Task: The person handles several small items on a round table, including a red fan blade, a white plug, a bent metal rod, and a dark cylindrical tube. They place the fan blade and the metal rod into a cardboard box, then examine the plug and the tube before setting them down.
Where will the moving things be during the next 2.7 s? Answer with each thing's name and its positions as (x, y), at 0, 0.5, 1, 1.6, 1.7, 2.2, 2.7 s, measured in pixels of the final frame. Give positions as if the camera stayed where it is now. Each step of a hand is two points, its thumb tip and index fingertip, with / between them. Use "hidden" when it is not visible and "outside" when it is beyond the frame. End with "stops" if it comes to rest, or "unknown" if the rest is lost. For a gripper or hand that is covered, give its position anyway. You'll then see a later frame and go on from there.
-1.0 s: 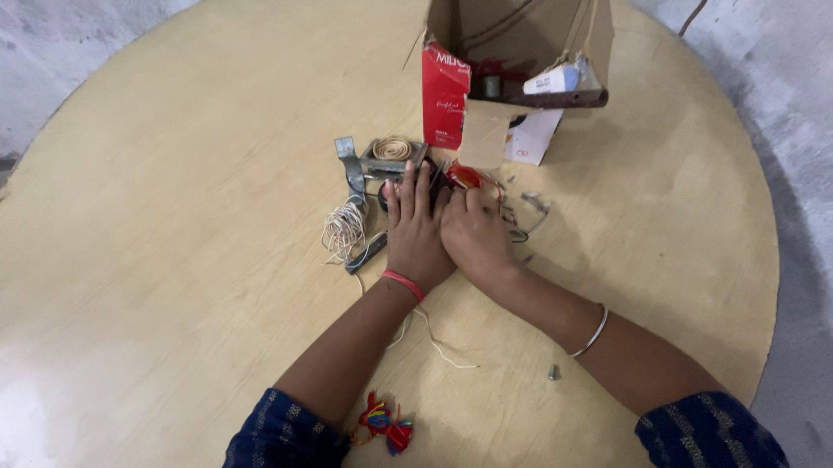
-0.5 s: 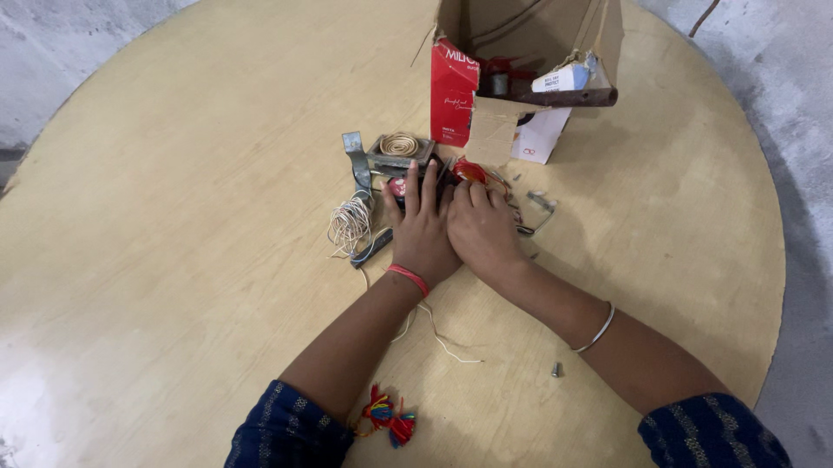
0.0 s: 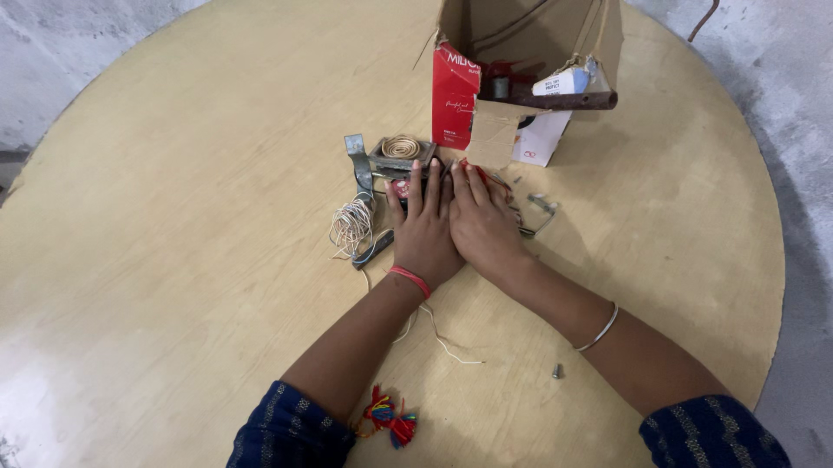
long grey metal bolt: (541, 203) (541, 203) (542, 208) (526, 265) (540, 268) stops
left hand: (471, 230)/(449, 169) (472, 238)/(446, 182) (476, 232)/(474, 186) (490, 237)/(490, 213) (490, 236)/(490, 213) (485, 230)/(486, 213) (489, 231)/(490, 203)
right hand: (458, 214)/(457, 185) (462, 210)/(466, 189) (482, 222)/(487, 200) (513, 231)/(512, 229) (514, 225)/(512, 225) (555, 248)/(543, 226) (545, 226)/(544, 221)

